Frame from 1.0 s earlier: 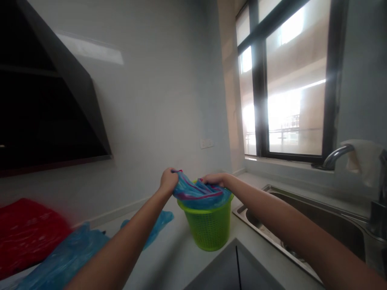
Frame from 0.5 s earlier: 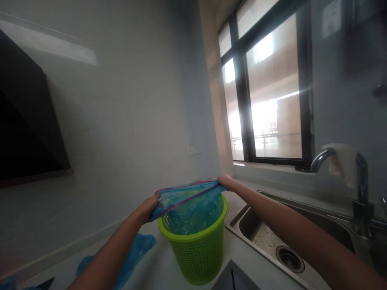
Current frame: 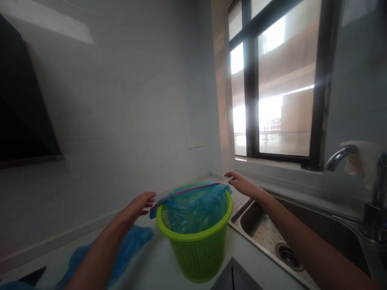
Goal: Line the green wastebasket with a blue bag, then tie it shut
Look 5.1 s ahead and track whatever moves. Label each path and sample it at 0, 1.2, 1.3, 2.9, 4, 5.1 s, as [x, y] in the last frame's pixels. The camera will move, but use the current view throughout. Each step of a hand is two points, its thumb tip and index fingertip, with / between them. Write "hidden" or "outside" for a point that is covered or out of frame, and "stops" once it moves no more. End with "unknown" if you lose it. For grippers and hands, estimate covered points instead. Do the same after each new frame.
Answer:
green plastic wastebasket: [197, 239] [197, 239] [197, 239] [197, 228] [190, 239] [190, 237]
left hand: [159, 194]/[157, 199] [193, 231]/[191, 241] [197, 231]/[194, 243] unknown
right hand: [228, 182]/[223, 178] [218, 200]/[217, 201] [218, 201]/[215, 199] [232, 213]/[238, 221] [223, 189]/[233, 193] [219, 217]/[224, 224]

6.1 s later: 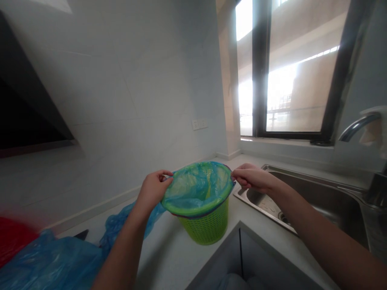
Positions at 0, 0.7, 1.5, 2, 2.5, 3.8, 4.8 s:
blue drawstring trash bag: [197, 188] [202, 184] [204, 181] [208, 180] [206, 184] [203, 180] [193, 190]
green plastic wastebasket: [203, 209] [208, 205] [209, 203] [213, 201] [218, 208] stops
right hand: [231, 177]/[236, 181] [237, 165]/[237, 166] [237, 178]/[240, 186] [241, 169]/[244, 177] [238, 156]/[246, 164] [243, 165]/[237, 168] [238, 175]/[241, 179]

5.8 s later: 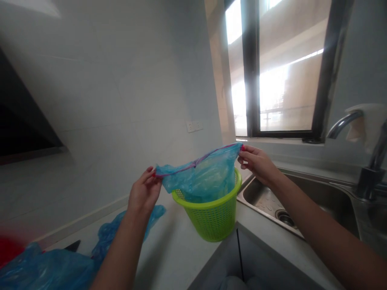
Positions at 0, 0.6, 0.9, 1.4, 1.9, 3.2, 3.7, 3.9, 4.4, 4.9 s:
blue drawstring trash bag: [203, 176] [199, 181] [196, 178] [200, 177] [199, 177] [197, 177] [197, 179] [198, 179] [204, 190] [212, 189]
left hand: [156, 176]/[151, 168] [155, 171]/[151, 171] [153, 171]/[151, 174] [152, 174]/[150, 178] [147, 173]/[149, 173] [138, 174]/[144, 171] [140, 172]/[139, 169] [152, 171]/[141, 165] [170, 166]/[176, 159] [210, 163]/[214, 165]
right hand: [238, 154]/[237, 153] [245, 156]/[243, 151] [240, 157]/[236, 155] [243, 154]/[244, 157] [245, 152]/[244, 149] [245, 150]/[248, 152] [254, 145]/[233, 154] [251, 148]/[248, 151] [233, 153]/[234, 153] [211, 154]/[205, 154]

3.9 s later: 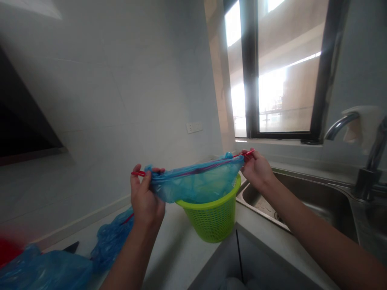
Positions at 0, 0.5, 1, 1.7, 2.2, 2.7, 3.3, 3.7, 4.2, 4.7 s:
blue drawstring trash bag: [197, 180] [203, 191] [212, 190] [208, 186] [209, 186] [210, 187] [206, 189] [203, 187] [196, 177] [197, 181]
left hand: [152, 172]/[140, 166] [170, 167]/[176, 161] [209, 164]/[213, 166] [205, 162]/[202, 156] [204, 160]/[202, 162] [207, 163]/[204, 159] [207, 167]/[208, 168] [197, 161]/[196, 158] [168, 157]/[162, 156] [170, 158]/[165, 157]
right hand: [250, 149]/[247, 152] [232, 154]/[233, 154] [211, 156]/[205, 156] [208, 158]/[208, 169] [206, 157]/[204, 164] [206, 159]/[210, 154] [215, 163]/[207, 168] [209, 159]/[211, 173] [238, 144]/[232, 148] [232, 143]/[229, 144]

